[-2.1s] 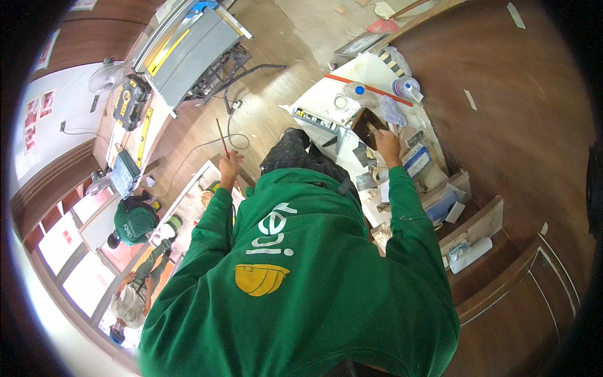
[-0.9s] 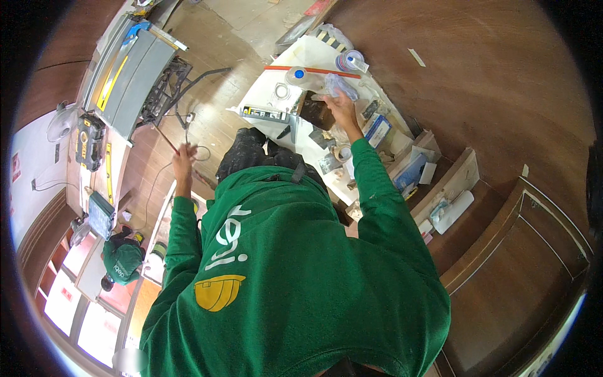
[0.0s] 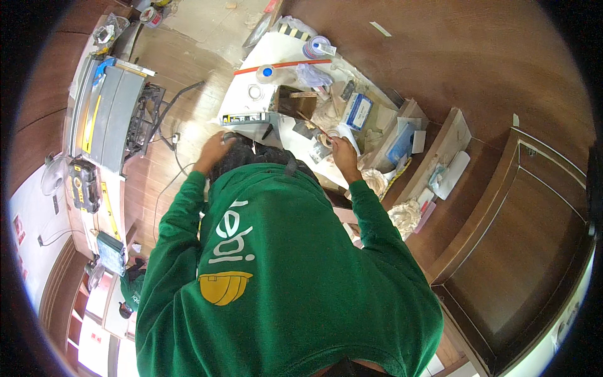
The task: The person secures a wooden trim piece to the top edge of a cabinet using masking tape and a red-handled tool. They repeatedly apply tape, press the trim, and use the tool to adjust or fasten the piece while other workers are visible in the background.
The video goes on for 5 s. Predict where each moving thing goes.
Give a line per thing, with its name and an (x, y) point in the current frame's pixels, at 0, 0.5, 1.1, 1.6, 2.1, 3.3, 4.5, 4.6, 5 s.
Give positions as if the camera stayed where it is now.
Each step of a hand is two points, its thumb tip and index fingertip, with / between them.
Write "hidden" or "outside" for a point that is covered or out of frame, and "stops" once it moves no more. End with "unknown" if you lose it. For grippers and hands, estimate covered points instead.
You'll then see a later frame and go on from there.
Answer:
thin red-handled paintbrush: (318, 129) (329, 134) (318, 115) hidden hidden hidden (391, 73) (426, 57) hidden
left hand: (235, 139)/(225, 132) (197, 155)/(199, 160) (196, 150)/(198, 153) (193, 174)/(197, 176) (192, 189)/(194, 191) (265, 327)/(339, 248) unknown
right hand: (333, 143)/(333, 138) (346, 149)/(345, 145) (333, 136)/(333, 133) (303, 107)/(304, 108) (296, 107)/(297, 108) (345, 141)/(343, 139) (374, 107)/(367, 103) (413, 82)/(413, 68) unknown

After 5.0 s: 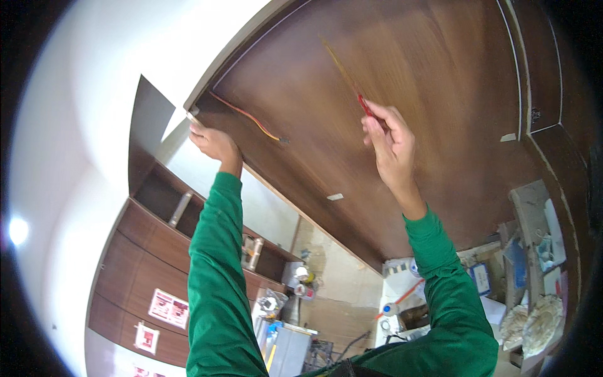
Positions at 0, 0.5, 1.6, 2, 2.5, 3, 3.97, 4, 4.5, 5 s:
thin red-handled paintbrush: (351, 85) (321, 45) (296, 49) (286, 59) (307, 43) (293, 47) (277, 61) (277, 62) (266, 71) (260, 80)
left hand: (192, 126)/(197, 127) (206, 126)/(191, 128) (203, 129)/(192, 129) (204, 127)/(192, 128) (204, 127)/(190, 127) (204, 127)/(193, 126) (205, 125)/(189, 127) stops
right hand: (368, 120)/(364, 104) (332, 80)/(334, 64) (309, 80)/(308, 61) (301, 85)/(298, 68) (317, 75)/(318, 57) (306, 78)/(305, 60) (292, 88)/(291, 72) (292, 88)/(290, 72) (284, 97)/(280, 81) (282, 103)/(276, 87)

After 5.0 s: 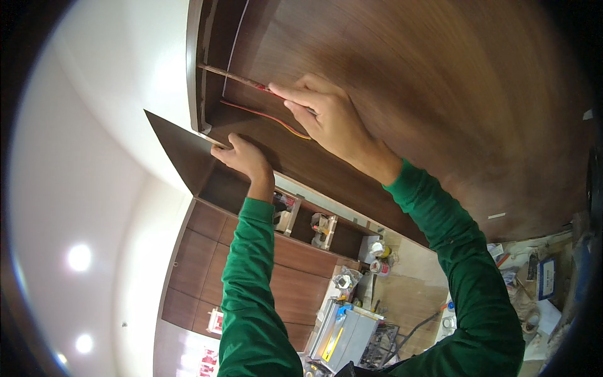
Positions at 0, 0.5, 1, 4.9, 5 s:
thin red-handled paintbrush: (254, 85) (407, 183) (487, 291) hidden hidden
left hand: (231, 136)/(221, 136) (243, 129)/(230, 135) (247, 113)/(235, 121) unknown
right hand: (292, 104)/(277, 87) (411, 202)/(408, 182) (492, 301)/(493, 297) (519, 327)/(517, 327) (515, 329)/(512, 327)

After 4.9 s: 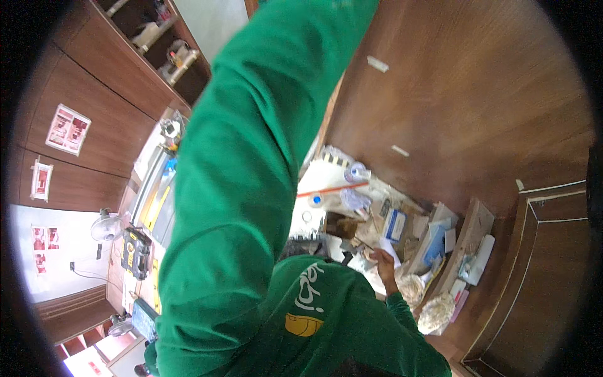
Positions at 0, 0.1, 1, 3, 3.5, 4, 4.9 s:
right hand: (377, 253)/(373, 251) (374, 252)/(370, 249) (403, 230)/(407, 201) (555, 70)/(563, 69) unknown

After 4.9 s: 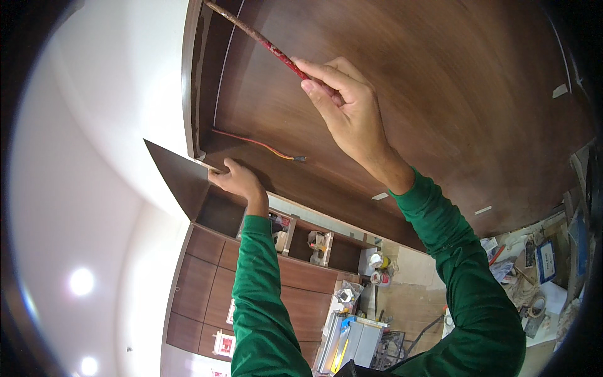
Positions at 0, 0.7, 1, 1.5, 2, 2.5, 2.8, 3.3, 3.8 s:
thin red-handled paintbrush: (270, 47) (280, 32) (273, 37) (264, 56) (260, 69) (256, 80) (255, 88) (249, 101) (246, 115)
right hand: (307, 85)/(299, 63) (310, 73)/(304, 50) (308, 81)/(300, 55) (303, 95)/(293, 71) (299, 106)/(289, 84) (294, 115)/(285, 92) (291, 120)/(282, 98) (286, 131)/(277, 110) (282, 141)/(272, 121)

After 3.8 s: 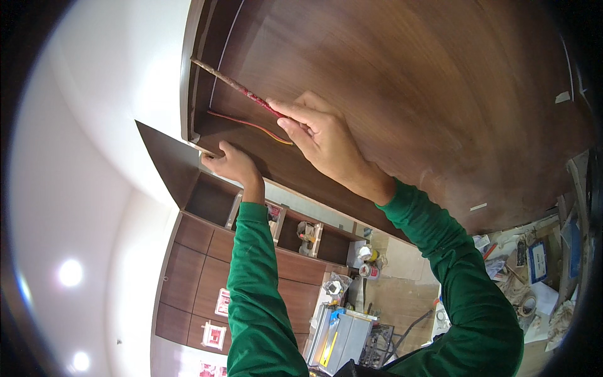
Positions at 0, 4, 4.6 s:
thin red-handled paintbrush: (248, 94) hidden (508, 316)
right hand: (284, 123)/(274, 102) (530, 316)/(532, 310) (505, 322)/(501, 320)

